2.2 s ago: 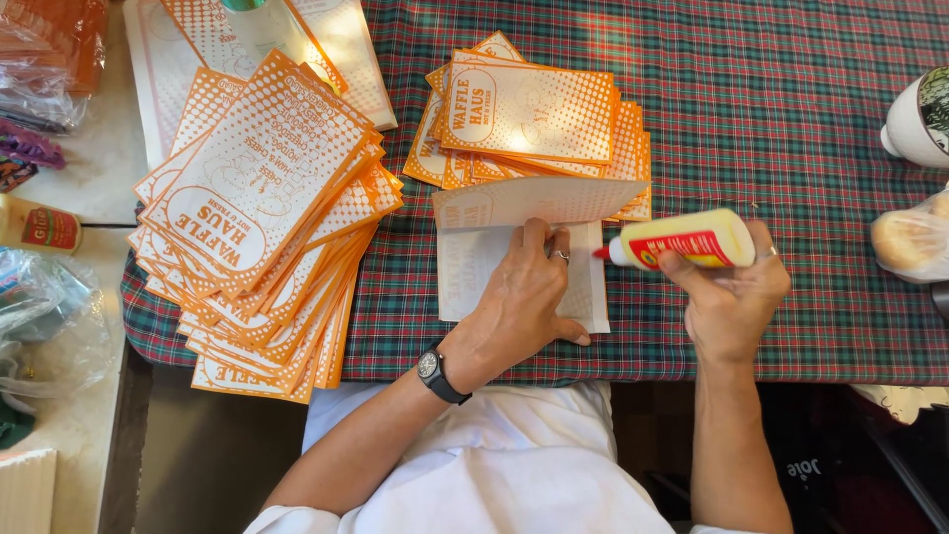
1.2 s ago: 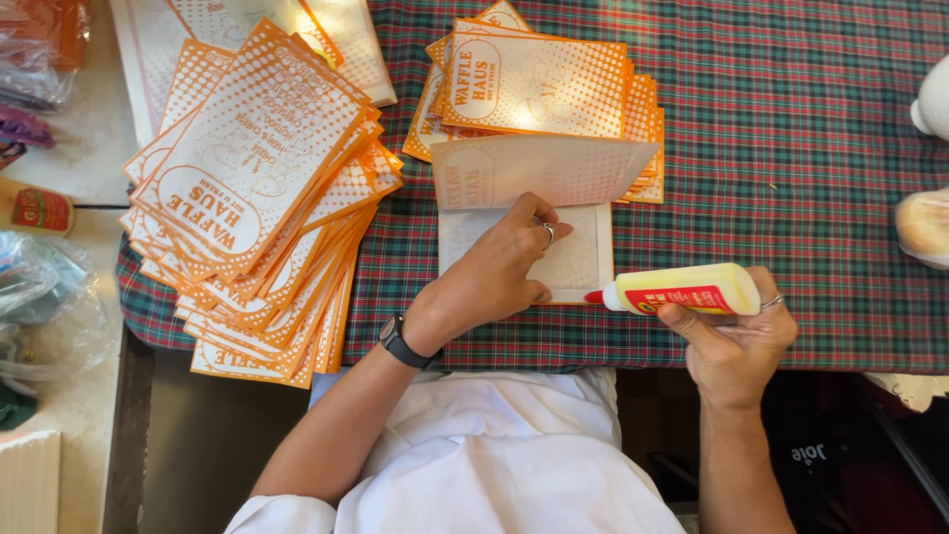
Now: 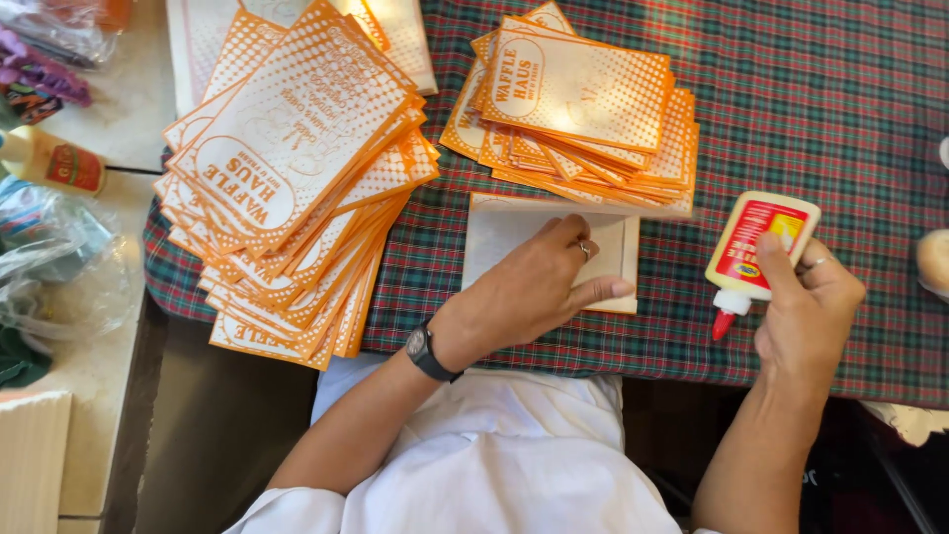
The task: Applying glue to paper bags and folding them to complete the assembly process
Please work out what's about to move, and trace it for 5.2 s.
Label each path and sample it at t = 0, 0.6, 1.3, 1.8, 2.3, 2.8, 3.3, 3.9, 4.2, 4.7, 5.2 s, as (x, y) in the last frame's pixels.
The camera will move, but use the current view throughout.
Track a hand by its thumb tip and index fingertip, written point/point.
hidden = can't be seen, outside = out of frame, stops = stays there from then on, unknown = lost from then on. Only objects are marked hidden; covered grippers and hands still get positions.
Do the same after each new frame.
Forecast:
orange and white Waffle Haus paper bag: (552, 249) (561, 249) (557, 244) (557, 246) (559, 246) (561, 245) (557, 247) (554, 246) (551, 247) (563, 286) (322, 112)
orange and white Waffle Haus paper bag: (575, 88) (575, 88) (575, 88) (575, 88) (575, 88) (575, 88) (575, 88) (575, 88) (575, 88) (580, 85) (563, 236)
left hand: (624, 291)/(594, 269) (522, 307)/(530, 298) (489, 288)/(509, 275) (477, 283)/(503, 279) (477, 284)/(492, 280) (482, 286)/(512, 285) (455, 290)/(489, 299) (542, 237)/(552, 227) (476, 203)/(472, 178) (553, 376)/(588, 282) (304, 111)/(256, 90)
right hand: (766, 233)/(763, 236) (639, 310)/(644, 300) (621, 306)/(618, 292) (621, 308)/(619, 294) (621, 308)/(618, 294) (624, 293)/(621, 284) (621, 307)/(632, 216) (620, 309)/(625, 218) (618, 306)/(624, 219) (623, 164)/(624, 122) (621, 285)/(600, 277)

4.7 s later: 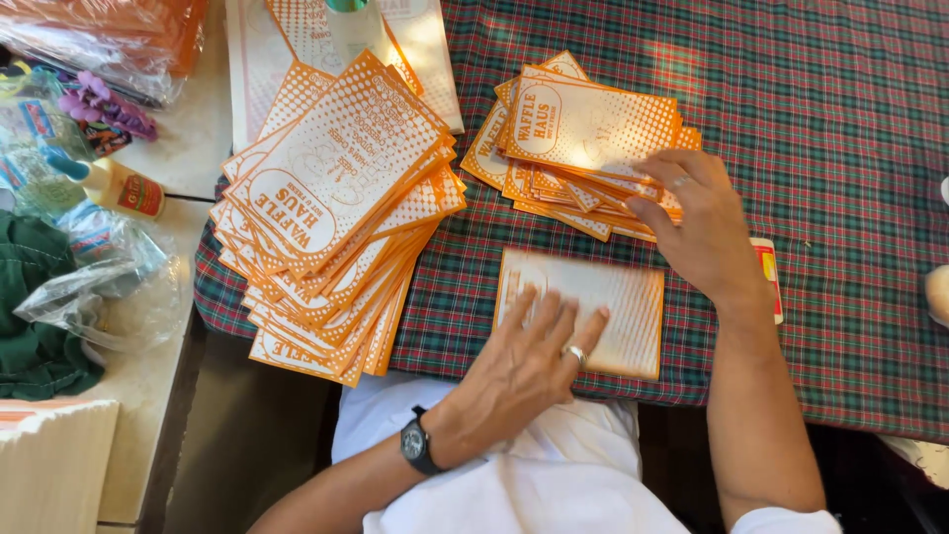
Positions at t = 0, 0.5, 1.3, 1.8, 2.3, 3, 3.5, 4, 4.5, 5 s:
white glue bottle with red nozzle: (767, 279) (767, 279) (767, 279) (767, 279) (767, 279) (767, 279) (767, 279) (750, 284) (735, 294) (737, 251)
orange and white Waffle Haus paper bag: (578, 313) (362, 152) (352, 152) stops
orange and white Waffle Haus paper bag: (593, 129) (578, 266) (579, 277) (595, 279) (586, 273) (570, 290) stops
left hand: (569, 400)/(603, 310) (347, 152)/(308, 133) (567, 311)/(555, 307) (554, 249)/(558, 253) (610, 303)/(693, 327) (630, 313)/(628, 298) (632, 351)/(633, 290) (628, 341)/(613, 277) (616, 367)/(608, 265) (615, 377)/(607, 262)
right hand: (634, 201)/(634, 163) (634, 313)/(614, 305) (705, 319)/(691, 322) (682, 325)/(653, 328) (676, 316)/(656, 293) (645, 350)/(641, 349) (648, 336)/(649, 319) (732, 296)/(775, 255) (718, 304)/(751, 293) (717, 256)/(757, 250)

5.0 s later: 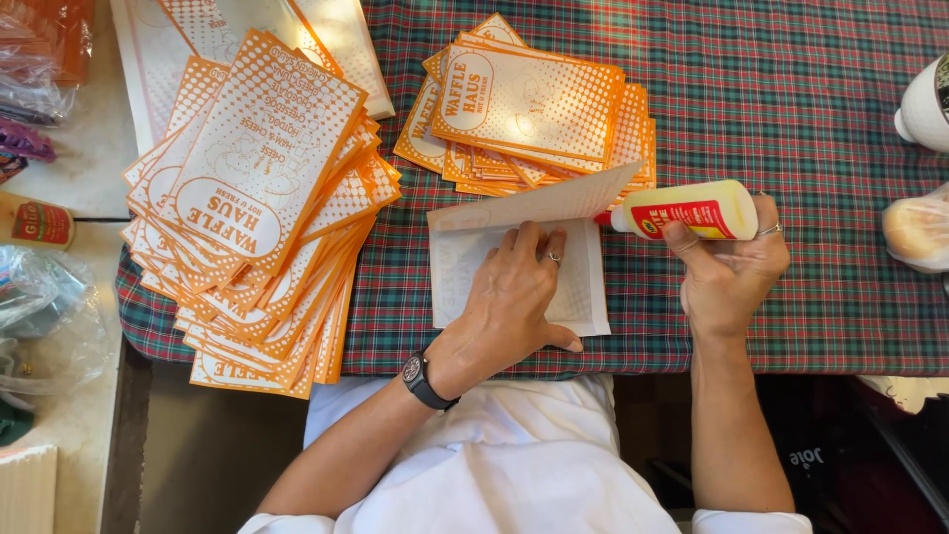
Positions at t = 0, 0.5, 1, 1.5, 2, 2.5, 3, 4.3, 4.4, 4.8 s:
white glue bottle with red nozzle: (687, 212) (694, 303) (695, 303) (577, 313) (600, 279) (707, 245) (701, 249) stops
orange and white Waffle Haus paper bag: (519, 267) (517, 272) (517, 258) (513, 251) (506, 253) (518, 261) stops
left hand: (579, 354)/(559, 238) (577, 355)/(559, 239) (570, 322)/(557, 241) (541, 248)/(541, 262) (531, 234)/(547, 256) (551, 366)/(558, 352) (463, 324)/(480, 313) (474, 310)/(482, 306) (471, 308)/(481, 306) (465, 301)/(475, 298)
right hand: (667, 219)/(707, 209) (685, 320)/(713, 297) (682, 316)/(716, 300) (553, 334)/(594, 304) (599, 292)/(631, 254) (721, 230)/(745, 204) (586, 324)/(574, 314) (577, 307)/(572, 303) stops

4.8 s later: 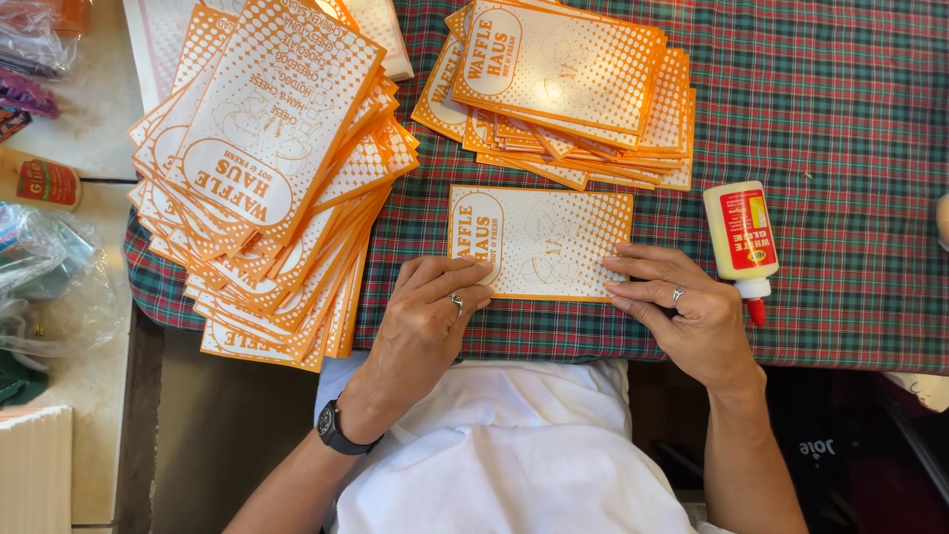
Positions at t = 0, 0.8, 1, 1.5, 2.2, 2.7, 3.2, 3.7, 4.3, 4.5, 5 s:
orange and white Waffle Haus paper bag: (540, 243) (539, 244) (539, 244) (538, 245) (536, 245) (536, 272) (296, 115) (314, 178) stops
orange and white Waffle Haus paper bag: (558, 67) (558, 67) (558, 67) (558, 67) (558, 67) (558, 67) (540, 199) (533, 259) (534, 252) (521, 246) (513, 251)
left hand: (483, 284)/(494, 282) (474, 267)/(489, 270) (490, 304)/(496, 297) (554, 279)/(510, 296) (435, 232)/(434, 181) (544, 379)/(556, 281) (192, 80)/(165, 24) (535, 326)/(548, 282) (525, 284)/(521, 273) (524, 244)/(533, 237) (541, 268)/(569, 236)
right hand: (607, 294)/(604, 290) (612, 295)/(608, 298) (618, 285)/(610, 283) (612, 304)/(608, 207) (608, 302)/(607, 207) (623, 211)/(630, 162) (626, 236)/(592, 220) (664, 280)/(641, 255) (670, 281)/(648, 305) (634, 287)/(587, 272) (733, 259)/(778, 210)

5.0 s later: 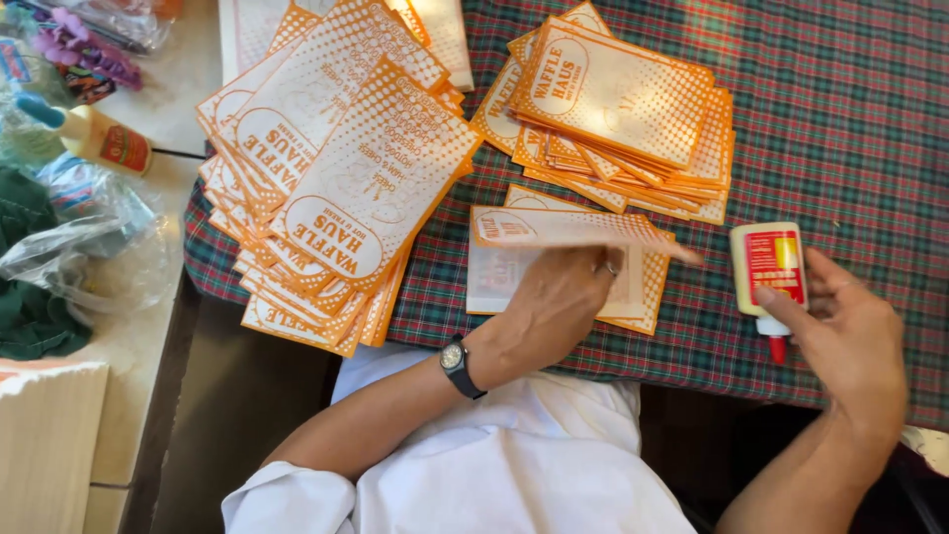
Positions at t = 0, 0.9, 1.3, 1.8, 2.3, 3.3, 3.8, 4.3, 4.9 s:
white glue bottle with red nozzle: (770, 274) (738, 232) (740, 277) (773, 319) (758, 317) (561, 297) (772, 284) (781, 283) (781, 283)
orange and white Waffle Haus paper bag: (559, 260) (561, 258) (560, 259) (560, 255) (557, 256) (563, 240) (559, 257) (564, 256) (565, 245)
left hand: (580, 280)/(611, 253) (624, 333)/(626, 225) (615, 348)/(617, 214) (617, 317)/(623, 214) (610, 313)/(619, 224) (609, 181)/(618, 239) (560, 333)/(551, 347) (506, 308)/(525, 295) (505, 291)/(519, 278)
right hand: (763, 293)/(808, 251) (721, 235)/(759, 228) (732, 287)/(764, 267) (773, 333)/(805, 313) (753, 326)/(789, 313) (560, 321)/(586, 292) (784, 271)/(811, 249) (628, 320)/(621, 307) (626, 315)/(618, 302)

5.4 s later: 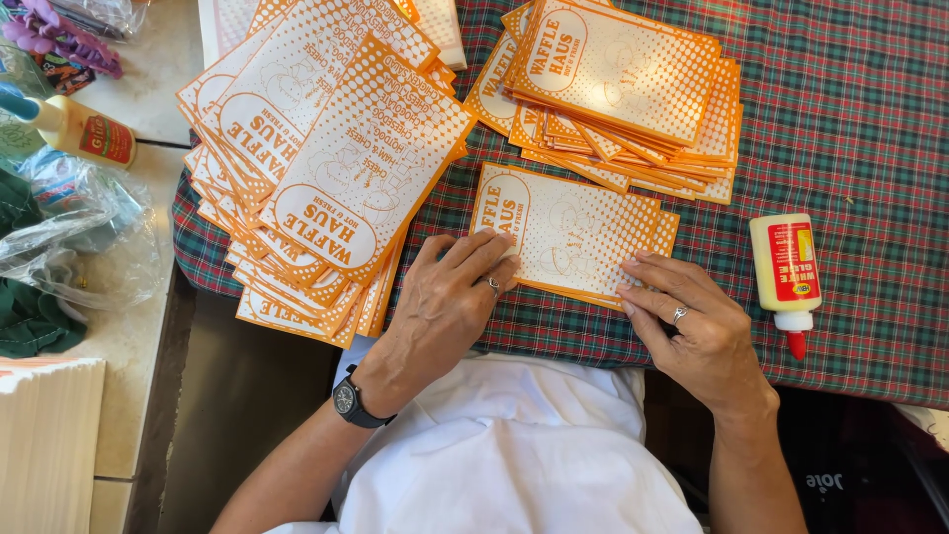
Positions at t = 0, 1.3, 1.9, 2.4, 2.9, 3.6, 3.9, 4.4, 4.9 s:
white glue bottle with red nozzle: (786, 268) (786, 268) (786, 268) (786, 268) (786, 268) (786, 268) (786, 283) (779, 283) (761, 269)
orange and white Waffle Haus paper bag: (564, 231) (572, 232) (568, 232) (551, 284) (335, 152) stops
orange and white Waffle Haus paper bag: (666, 237) (666, 237) (666, 237) (666, 237) (579, 249) (582, 258) stops
left hand: (513, 275)/(518, 263) (514, 258)/(523, 251) (490, 202)/(477, 153) (557, 337)/(590, 277) (316, 146)/(251, 72) (576, 317)/(582, 285) (571, 313)/(570, 289) (573, 238)/(562, 243) (612, 293)/(637, 274)
right hand: (623, 297)/(617, 292) (623, 301)/(645, 204) (622, 301)/(640, 207) (650, 292)/(654, 222) (621, 321)/(627, 283) (672, 303)/(679, 270) (764, 285)/(808, 261) (780, 300)/(830, 279) (758, 278)/(799, 273)

